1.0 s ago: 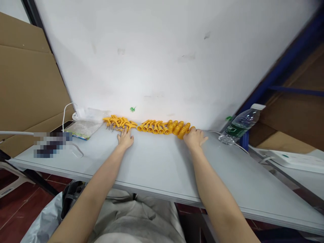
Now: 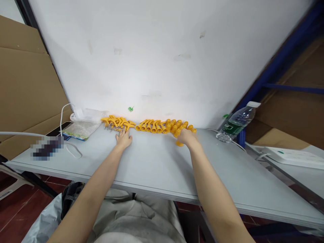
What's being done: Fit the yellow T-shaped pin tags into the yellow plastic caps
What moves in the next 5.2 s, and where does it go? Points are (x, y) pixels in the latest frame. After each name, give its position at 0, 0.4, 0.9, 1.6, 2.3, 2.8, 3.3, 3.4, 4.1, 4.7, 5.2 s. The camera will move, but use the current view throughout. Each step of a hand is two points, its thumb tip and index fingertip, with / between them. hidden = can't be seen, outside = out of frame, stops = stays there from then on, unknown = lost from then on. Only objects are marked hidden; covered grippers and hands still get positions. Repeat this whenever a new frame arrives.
yellow plastic cap: (180, 143) (158, 137) (153, 138) (155, 135) (155, 134) (155, 135) (155, 134) (155, 134) (154, 132) (152, 130) (148, 129)
yellow T-shaped pin tag: (129, 126) (129, 126) (129, 126) (129, 126) (131, 125) (137, 135) (136, 134) (137, 135) (134, 132) (135, 132) (137, 130)
left hand: (130, 136)/(129, 130) (131, 136)/(130, 130) (131, 136)/(130, 132) (131, 136)/(130, 131) (130, 129)/(131, 125) (133, 139)/(137, 134) (134, 138)/(135, 136) (136, 138)/(137, 136) (131, 134)/(134, 132) (131, 134)/(134, 132) (134, 132)/(136, 127)
right hand: (176, 135)/(177, 136) (158, 134)/(158, 133) (154, 135)/(153, 132) (152, 138)/(155, 137) (152, 138)/(155, 138) (152, 138)/(155, 138) (152, 138)/(155, 138) (152, 138)/(155, 138) (154, 135)/(153, 131) (154, 133)/(151, 127) (152, 132)/(146, 126)

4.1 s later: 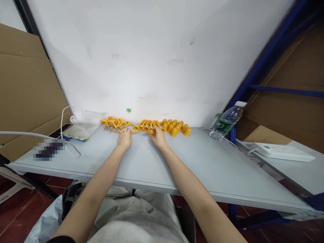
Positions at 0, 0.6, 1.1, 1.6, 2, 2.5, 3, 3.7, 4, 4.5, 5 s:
left hand: (130, 134)/(132, 133) (130, 134)/(133, 132) (133, 132)/(134, 128) (133, 131)/(134, 127) (134, 131)/(135, 127) stops
right hand: (151, 135)/(150, 131) (151, 133)/(148, 127) (149, 132)/(143, 127) (147, 133)/(145, 125) (149, 127)/(152, 135) (149, 131)/(147, 125) (149, 128)/(147, 131) (151, 125)/(153, 135) (150, 130)/(149, 124) (150, 130)/(149, 127) (150, 128)/(149, 129)

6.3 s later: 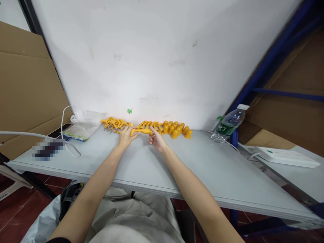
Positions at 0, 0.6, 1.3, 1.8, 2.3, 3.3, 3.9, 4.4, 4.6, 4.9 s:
yellow plastic cap: (147, 132) (158, 123) stops
yellow T-shaped pin tag: (135, 131) (151, 119) (154, 121) stops
yellow plastic cap: (175, 134) (175, 134) (175, 134) (175, 134) (170, 132) (161, 137) (157, 138) (151, 136) stops
left hand: (136, 133)/(135, 128) (136, 137)/(136, 127) (138, 139)/(140, 132) (138, 139)/(141, 136) (137, 140)/(140, 138) (137, 140)/(140, 139) (138, 142)/(140, 143) (139, 141)/(140, 141) (136, 138)/(138, 137) (124, 137)/(125, 132)
right hand: (150, 126)/(150, 133) (158, 123)/(160, 122) (158, 128)/(160, 122) (159, 128)/(160, 122) (168, 136)/(167, 131) (160, 138)/(159, 132) (154, 140)/(156, 140) (148, 139)/(150, 139) stops

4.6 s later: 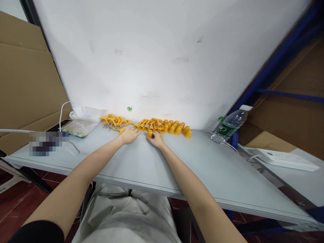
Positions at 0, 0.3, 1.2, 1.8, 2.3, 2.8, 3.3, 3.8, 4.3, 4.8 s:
yellow plastic cap: (150, 134) (150, 134) (147, 133) (152, 129) (148, 130) (147, 133) (147, 132) (147, 130) stops
yellow T-shaped pin tag: (122, 130) (123, 128) (127, 120) (131, 129) (137, 130) stops
left hand: (135, 136)/(137, 135) (123, 135)/(125, 130) (128, 121)/(129, 115) (127, 127)/(131, 126) (133, 129)/(136, 126) (134, 133)/(137, 129) (134, 133)/(136, 128) (135, 131)/(137, 127) stops
right hand: (147, 137)/(149, 136) (147, 137)/(149, 136) (149, 137)/(146, 132) (154, 132)/(152, 127) (147, 132)/(148, 126) (147, 134)/(149, 136) (148, 133)/(149, 132) (151, 125)/(149, 134) (149, 130)/(149, 127) (148, 131)/(148, 129)

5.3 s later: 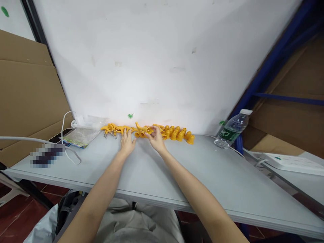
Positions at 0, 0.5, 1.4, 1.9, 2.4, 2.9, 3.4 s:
yellow plastic cap: (147, 130) (160, 126) stops
yellow T-shaped pin tag: (139, 127) (153, 125) stops
yellow plastic cap: (190, 140) (190, 140) (186, 140) (184, 140) (163, 141) stops
left hand: (135, 139)/(132, 130) (136, 141)/(137, 132) (137, 142)/(138, 134) (138, 143)/(139, 135) (139, 146)/(141, 142) (139, 146)/(141, 147) (129, 137)/(132, 134)
right hand: (145, 132)/(148, 127) (157, 135)/(151, 130) (180, 135)/(182, 134) (181, 142)/(183, 138) (160, 144)/(162, 143) stops

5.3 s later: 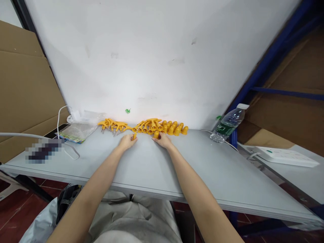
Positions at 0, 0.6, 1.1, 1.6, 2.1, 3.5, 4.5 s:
yellow plastic cap: (156, 135) (151, 134) (145, 134) (147, 131) stops
left hand: (137, 138)/(134, 141) (132, 137)/(131, 137) (133, 136)/(134, 130) (133, 133)/(134, 124) stops
right hand: (152, 137)/(155, 137) (153, 137)/(149, 132) (149, 136)/(145, 131) (147, 133)/(149, 128) (150, 130)/(149, 131) (150, 131)/(149, 128) (150, 128)/(149, 132)

